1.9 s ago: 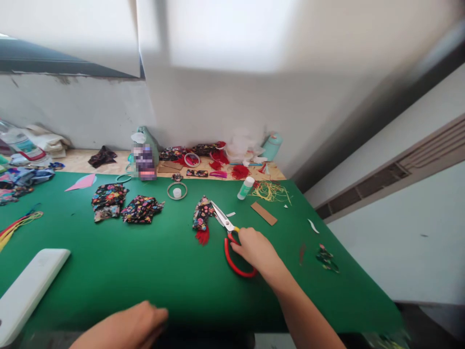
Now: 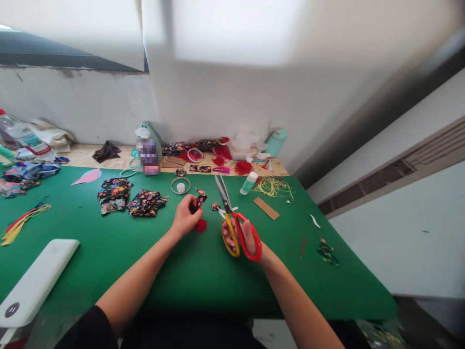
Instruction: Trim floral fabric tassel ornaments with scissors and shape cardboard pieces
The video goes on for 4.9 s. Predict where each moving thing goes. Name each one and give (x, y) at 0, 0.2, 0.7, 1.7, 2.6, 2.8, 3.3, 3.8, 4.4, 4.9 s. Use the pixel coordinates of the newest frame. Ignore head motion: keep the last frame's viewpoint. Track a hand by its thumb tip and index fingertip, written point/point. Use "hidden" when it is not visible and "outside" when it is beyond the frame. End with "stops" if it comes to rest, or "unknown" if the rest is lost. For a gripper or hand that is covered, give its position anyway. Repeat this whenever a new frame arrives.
scissors with red and yellow handles: (234, 219) (237, 219) (233, 225) (230, 229) (232, 231) (232, 230) (233, 230) (231, 230) stops
floral fabric ornament with red tassel: (198, 203) (200, 200) (195, 193) (199, 197) stops
left hand: (200, 209)/(196, 207) (199, 207)/(199, 202) (194, 201)/(199, 193) (199, 205)/(205, 199) stops
right hand: (240, 217)/(225, 230) (248, 212)/(226, 228) (232, 216)/(228, 236) (229, 222)/(228, 242) (229, 225)/(231, 243) (229, 226)/(232, 244) (230, 226)/(232, 245) (228, 224)/(231, 244) (232, 226)/(229, 242) (236, 235)/(228, 242)

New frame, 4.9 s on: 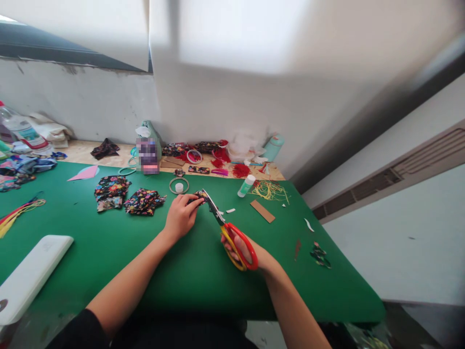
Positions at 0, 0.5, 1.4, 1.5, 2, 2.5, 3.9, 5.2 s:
scissors with red and yellow handles: (225, 228) (226, 226) (234, 217) (235, 217) (234, 215) (235, 223) (219, 243) (217, 242)
floral fabric ornament with red tassel: (198, 198) (198, 197) (199, 206) (201, 206) (200, 207) (206, 200) (199, 193) (201, 195)
left hand: (197, 206)/(204, 199) (196, 206)/(204, 200) (196, 207)/(202, 205) (197, 209)/(203, 205) (201, 208)/(195, 206) (206, 210)/(199, 198) (202, 198)/(196, 198) (205, 202)/(198, 201)
right hand: (233, 235)/(225, 241) (222, 224)/(228, 238) (230, 217)/(226, 224) (229, 217)/(226, 224) (235, 218)/(227, 224) (236, 221)/(227, 231) (220, 243)/(216, 258) (220, 241)/(211, 257)

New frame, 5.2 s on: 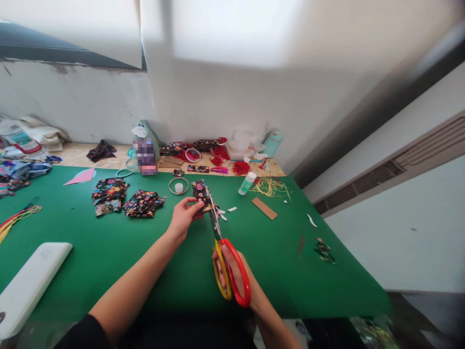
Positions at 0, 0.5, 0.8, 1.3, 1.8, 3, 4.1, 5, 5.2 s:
floral fabric ornament with red tassel: (201, 195) (201, 195) (200, 194) (198, 194) (197, 194) (205, 201) (205, 202) (209, 206) (209, 206)
left hand: (206, 202)/(199, 201) (206, 201)/(198, 201) (204, 200)/(197, 200) (204, 200)/(195, 200) (203, 200)/(194, 200) (210, 210)/(200, 208) (210, 211)/(201, 210) (212, 215)/(203, 213) (213, 215)/(203, 213)
right hand: (224, 242)/(214, 258) (218, 245)/(214, 258) (215, 247)/(214, 259) (210, 252)/(212, 257) (214, 266)/(208, 254) unknown

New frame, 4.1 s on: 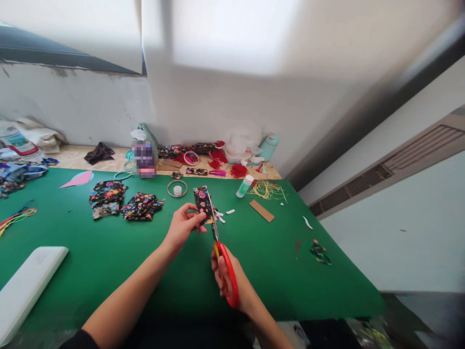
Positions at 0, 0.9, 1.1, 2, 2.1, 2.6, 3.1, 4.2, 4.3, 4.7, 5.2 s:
scissors with red and yellow handles: (218, 245) (219, 242) (220, 242) (221, 242) (221, 242) (223, 240) (226, 238) (233, 236) (235, 235) (233, 236) (230, 236)
floral fabric ornament with red tassel: (204, 205) (208, 209) (208, 209) (208, 209) (208, 209) (206, 208) (207, 208) (203, 220) (205, 224) (203, 216) (203, 208)
left hand: (209, 214)/(200, 212) (211, 217)/(202, 215) (211, 217)/(202, 216) (212, 218)/(202, 217) (212, 218)/(202, 217) (210, 216)/(201, 215) (207, 215)/(199, 213) (207, 222)/(202, 214) (211, 224)/(204, 216) (209, 217)/(200, 218) (206, 213)/(197, 215)
right hand: (218, 253)/(211, 259) (221, 243)/(210, 254) (221, 243)/(212, 256) (218, 242)/(214, 257) (218, 242)/(213, 257) (223, 243)/(214, 250) (231, 242)/(214, 246) (236, 239)/(221, 244) (238, 239)/(223, 244) (238, 238)/(222, 244) (233, 240)/(219, 244)

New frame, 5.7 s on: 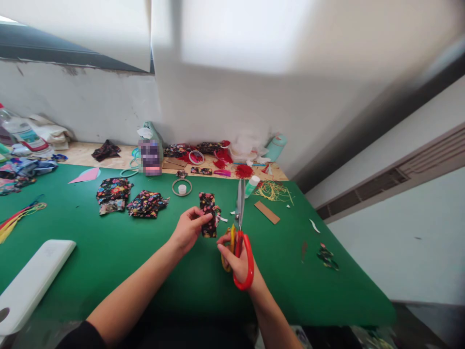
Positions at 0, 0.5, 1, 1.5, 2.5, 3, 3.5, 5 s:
scissors with red and yellow handles: (240, 233) (236, 218) (244, 221) (238, 225) (234, 226) (238, 228) (241, 250) (231, 246)
floral fabric ornament with red tassel: (209, 214) (209, 214) (218, 218) (214, 223) (212, 227) (202, 208) (197, 202) (203, 209)
left hand: (213, 215)/(201, 217) (213, 217)/(202, 221) (204, 205)/(204, 203) (209, 212)/(210, 208) (212, 229)/(214, 211) (202, 213)/(205, 197) (198, 206)/(198, 196) (210, 216)/(210, 205)
right hand: (217, 241)/(223, 241) (214, 228)/(223, 226) (225, 237)/(232, 232) (223, 245)/(227, 237) (217, 243)/(222, 238) (240, 231)/(226, 237) (247, 251)/(232, 259) (234, 246)/(219, 252)

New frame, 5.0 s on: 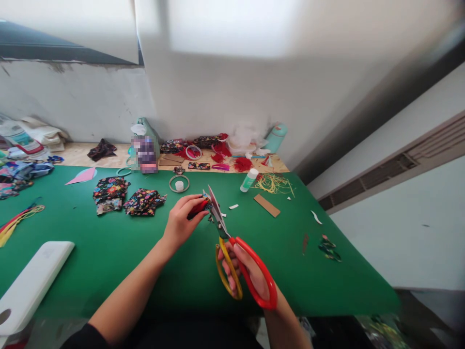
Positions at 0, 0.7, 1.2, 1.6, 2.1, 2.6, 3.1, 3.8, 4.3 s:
right hand: (231, 242)/(217, 248) (230, 242)/(218, 252) (229, 242)/(218, 249) (230, 242)/(218, 249) (235, 242)/(215, 253) (231, 242)/(213, 251) (232, 242)/(225, 259) (230, 244)/(227, 260) (228, 246)/(230, 262)

